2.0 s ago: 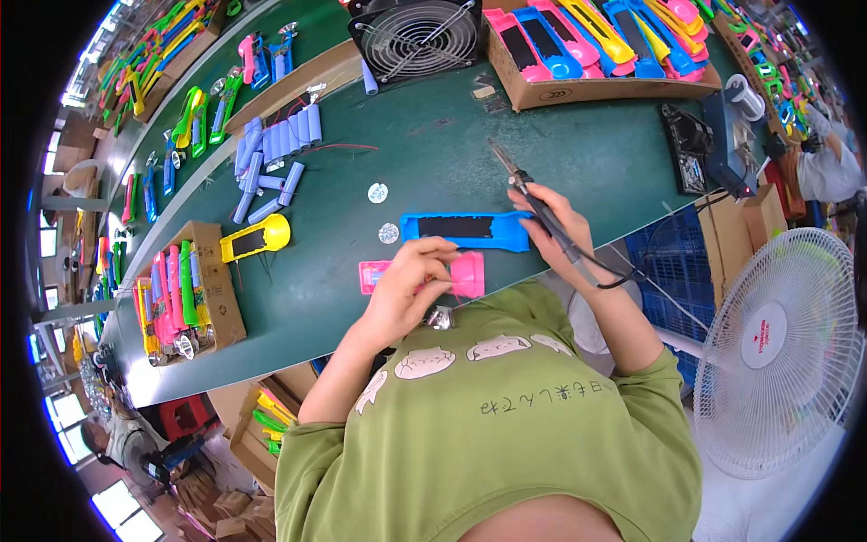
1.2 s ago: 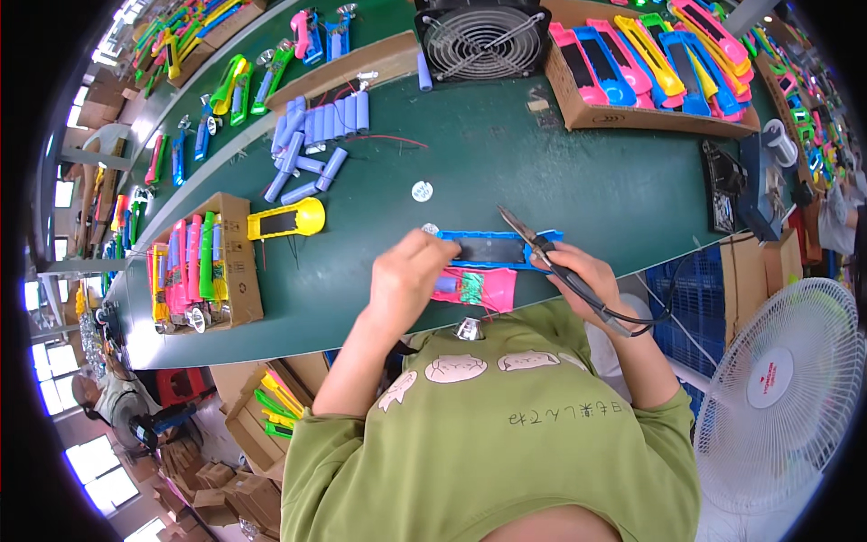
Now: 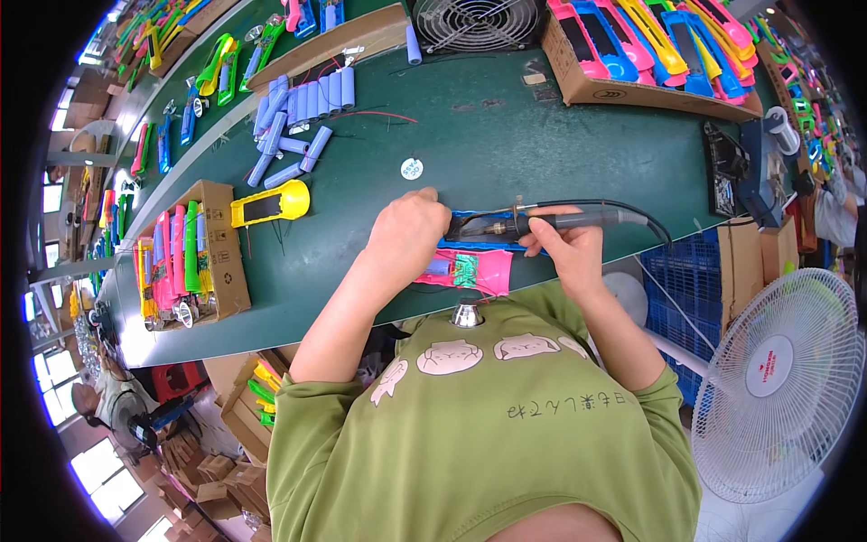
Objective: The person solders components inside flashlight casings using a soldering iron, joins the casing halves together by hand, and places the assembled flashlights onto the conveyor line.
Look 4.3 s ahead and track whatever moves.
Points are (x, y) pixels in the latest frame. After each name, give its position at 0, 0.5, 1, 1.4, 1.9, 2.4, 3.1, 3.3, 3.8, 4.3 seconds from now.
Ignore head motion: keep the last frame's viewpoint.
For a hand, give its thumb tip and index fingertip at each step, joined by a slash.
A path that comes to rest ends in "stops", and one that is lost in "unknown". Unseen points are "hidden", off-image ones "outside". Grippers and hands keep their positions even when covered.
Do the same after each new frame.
soldering iron: (549, 222) (561, 262) (576, 237) (571, 241) (554, 258) (576, 233) (588, 257) (534, 270) (533, 255) (595, 236)
blue casing half with solar panel: (485, 230) (492, 244) (506, 227) (489, 235) (464, 239) (463, 237) (463, 237) (464, 236) (471, 232) (466, 226)
pink casing half with battery: (455, 270) (455, 270) (455, 270) (439, 273) (438, 275) (438, 275) (438, 275) (438, 275) (457, 266) (465, 246)
left hand: (434, 227)/(433, 231) (422, 240)/(421, 242) (461, 244)/(472, 230) (470, 290)/(485, 280) (467, 244)/(470, 240) (465, 242)/(465, 240) (463, 239)/(465, 239) (463, 240)/(467, 238) (420, 282)/(444, 209) (428, 253)/(413, 230)
right hand: (531, 224)/(529, 215) (530, 271)/(556, 234) (548, 257)/(562, 211) (541, 260)/(555, 215) (521, 267)/(530, 228) (563, 238)/(563, 225) (564, 263)/(575, 242) (495, 305)/(514, 245) (502, 289)/(519, 231) (557, 259)/(591, 222)

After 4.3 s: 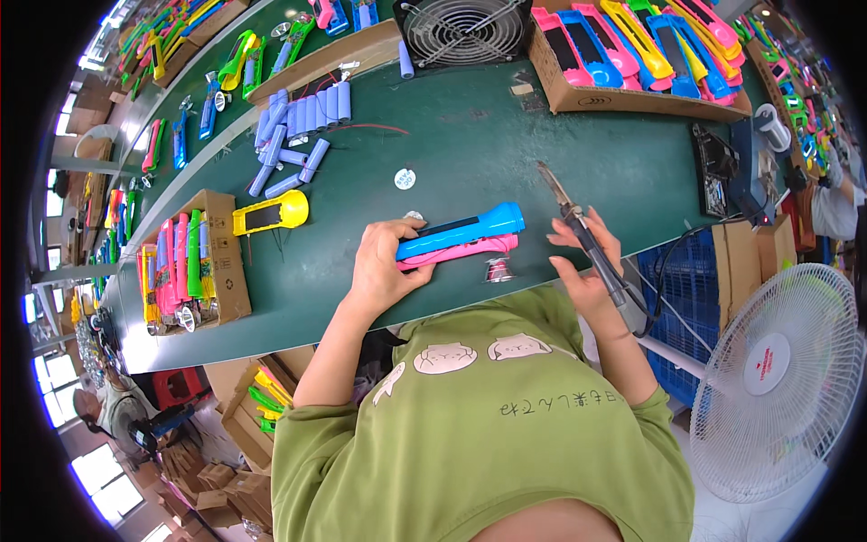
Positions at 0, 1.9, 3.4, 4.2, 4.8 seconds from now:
soldering iron: (585, 237) (714, 106) (570, 184) (536, 243) (554, 257)
blue casing half with solar panel: (461, 230) outside outside outside hidden
pink casing half with battery: (461, 251) outside outside outside hidden
blue casing half with battery: (364, 14) (381, 1) (448, 253) (449, 269) (440, 284)
pink casing half with solar panel: hidden hidden (523, 173) (484, 213) (473, 247)
yellow casing half with solar panel: hidden hidden (516, 190) (534, 189) (534, 189)
yellow casing half with solar panel: hidden hidden (525, 140) (558, 165) (558, 165)
pink casing half with solar panel: hidden hidden (549, 135) (581, 142) (581, 142)
left hand: (425, 258)/(409, 234) (411, 7)/outside (423, 292)/(430, 228) (453, 244)/(457, 234) (418, 247)/(420, 244)
right hand: (549, 260)/(581, 223) (698, 92)/(708, 72) (562, 208)/(563, 151) (544, 256)/(532, 237) (541, 259)/(540, 244)

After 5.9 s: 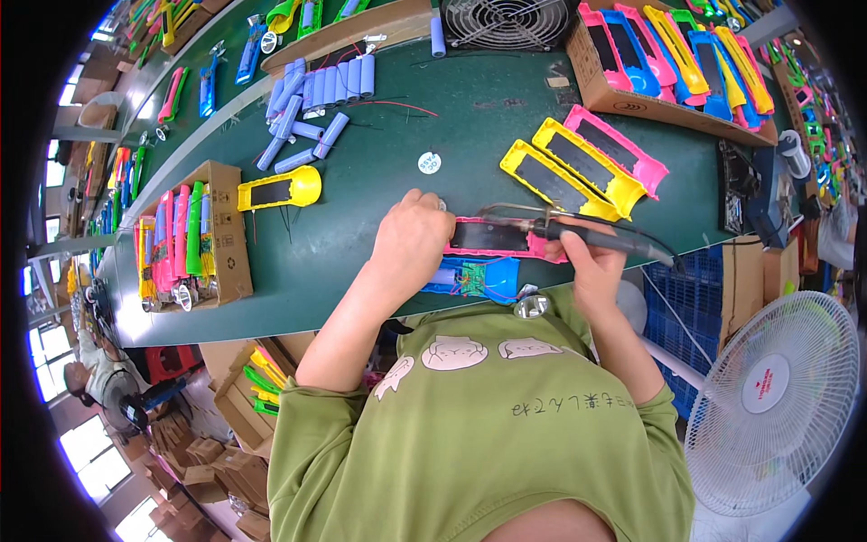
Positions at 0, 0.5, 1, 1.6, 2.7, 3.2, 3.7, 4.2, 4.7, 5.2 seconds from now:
soldering iron: (583, 234) (574, 246) (579, 244) (568, 256) (584, 241) (604, 259) (519, 271) (558, 264) (642, 248) (641, 231)
blue casing half with battery: (463, 278) (463, 278) (463, 278) (463, 278) (463, 278) (463, 278) (463, 278) (466, 263) (310, 54) (239, 53)
pink casing half with solar panel: (496, 238) (504, 233) (519, 231) (481, 238) (481, 235) (480, 234) (479, 241) (481, 237) (312, 38) (255, 36)
left hand: (439, 235)/(441, 235) (438, 232)/(440, 234) (474, 262)/(482, 244) (476, 243)/(475, 237) (474, 239)/(474, 237) (473, 238)/(474, 237) (473, 249)/(472, 237) (417, 283)/(428, 222) (295, 102)/(263, 88) (267, 50)/(244, 51)
right hand: (560, 236)/(560, 220) (551, 271)/(572, 232) (556, 258)/(572, 222) (538, 266)/(553, 233) (563, 243)/(562, 230) (575, 261)/(579, 242) (497, 307)/(510, 241) (521, 290)/(537, 228) (624, 242)/(635, 224) (623, 228)/(638, 211)

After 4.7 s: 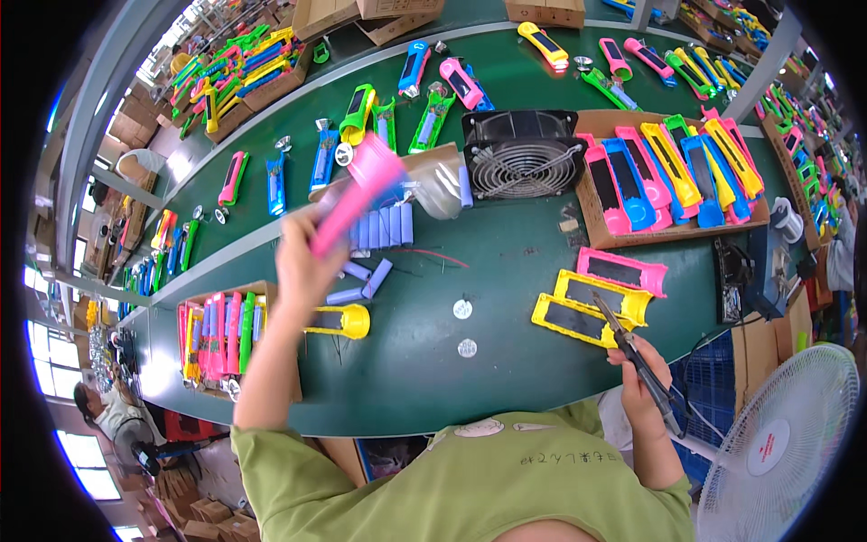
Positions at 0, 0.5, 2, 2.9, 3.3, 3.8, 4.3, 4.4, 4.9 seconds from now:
soldering iron: (639, 363) (637, 349) (602, 352) (584, 375) (573, 350) (573, 352) (596, 379) (603, 388) (591, 377)
blue casing half with battery: (355, 206) (279, 166) (337, 224) stops
pink casing half with solar panel: (356, 194) (294, 151) (374, 203) stops
yellow casing half with solar panel: (580, 322) (577, 320) (560, 317) (524, 360) (518, 358) (519, 359) stops
green casing half with battery: (431, 119) (431, 119) (491, 382) (496, 394) stops
left hand: (341, 243)/(313, 230) (304, 166)/(283, 164) (501, 399)/(515, 387) (475, 360)/(477, 357) stops
right hand: (624, 360)/(632, 344) (623, 349)/(634, 333) (594, 349)/(602, 335) (564, 382)/(570, 362) (555, 353)/(554, 345) (551, 355)/(549, 347) (575, 387)/(588, 365) (577, 387)/(590, 367) (574, 384)/(584, 356)

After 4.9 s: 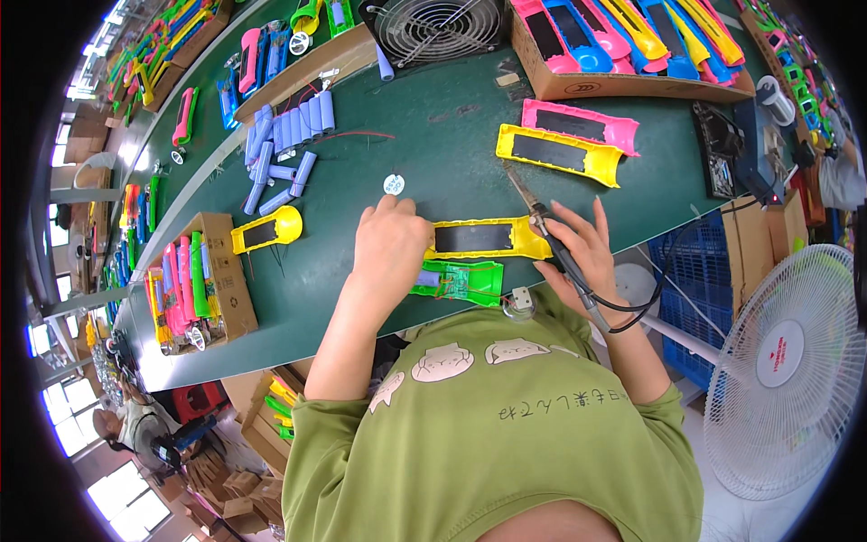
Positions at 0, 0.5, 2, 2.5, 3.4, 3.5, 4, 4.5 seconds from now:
soldering iron: (561, 252) (557, 249) (574, 243) (508, 269) (638, 223) (650, 221) (646, 208) (641, 213)
yellow casing half with solar panel: (482, 238) (479, 236) (457, 237) (454, 238) (459, 230) (372, 163) (210, 100) (223, 89)
green casing half with battery: (450, 282) (438, 278) (438, 277) (438, 277) (469, 255) (403, 190) (224, 102) (235, 91)
green casing half with battery: (339, 16) (339, 16) (339, 16) (339, 16) (339, 16) (339, 16) (339, 16) outside
left hand: (423, 239)/(421, 237) (469, 275)/(481, 260) (463, 241)/(463, 241) (461, 243)/(460, 239) (419, 266)/(397, 255) (349, 210)/(310, 208) (221, 123)/(200, 132) (381, 9)/(365, 9)
right hand: (543, 263)/(547, 224) (539, 257)/(545, 220) (558, 248)/(560, 233) (488, 307)/(498, 242) (625, 212)/(633, 194) (639, 208)/(646, 191) (632, 206)/(647, 188) (626, 209)/(643, 193)

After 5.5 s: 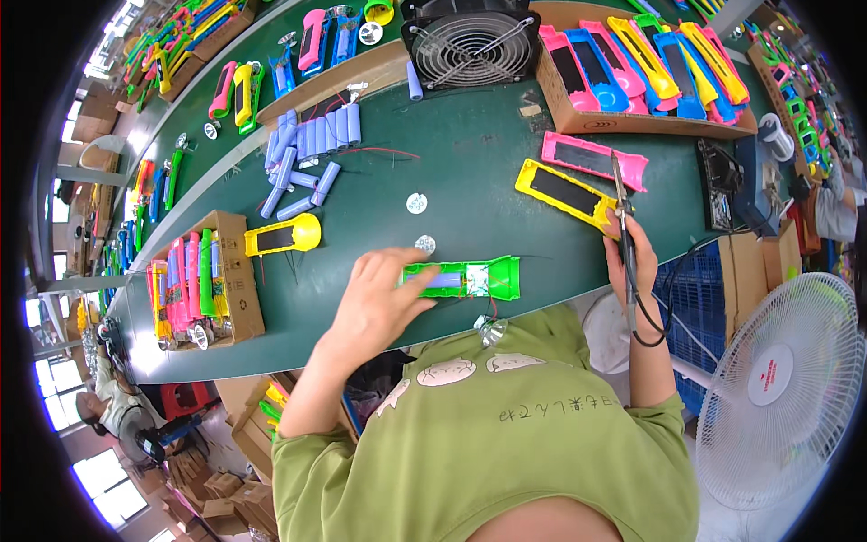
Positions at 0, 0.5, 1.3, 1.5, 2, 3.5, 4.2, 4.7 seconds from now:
soldering iron: (626, 241) (580, 251) (564, 255) (543, 242) (536, 237) (559, 259) (586, 236) (577, 240)
yellow casing half with solar panel: (569, 194) (528, 204) (488, 246) (479, 248) (478, 247) (483, 248) (466, 245) (465, 245)
left hand: (422, 305)/(437, 275) (514, 273)/(526, 255) (431, 246)/(431, 245) (433, 247)/(432, 247) (433, 244)/(434, 244) (483, 279)/(489, 274) (469, 249)/(471, 247) (470, 250)/(472, 248)
right hand: (608, 236)/(617, 215) (573, 250)/(574, 224) (537, 260)/(541, 242) (527, 243)/(526, 233) (517, 239)/(515, 231) (534, 270)/(542, 230) (569, 241)/(567, 228) (558, 243)/(556, 233)

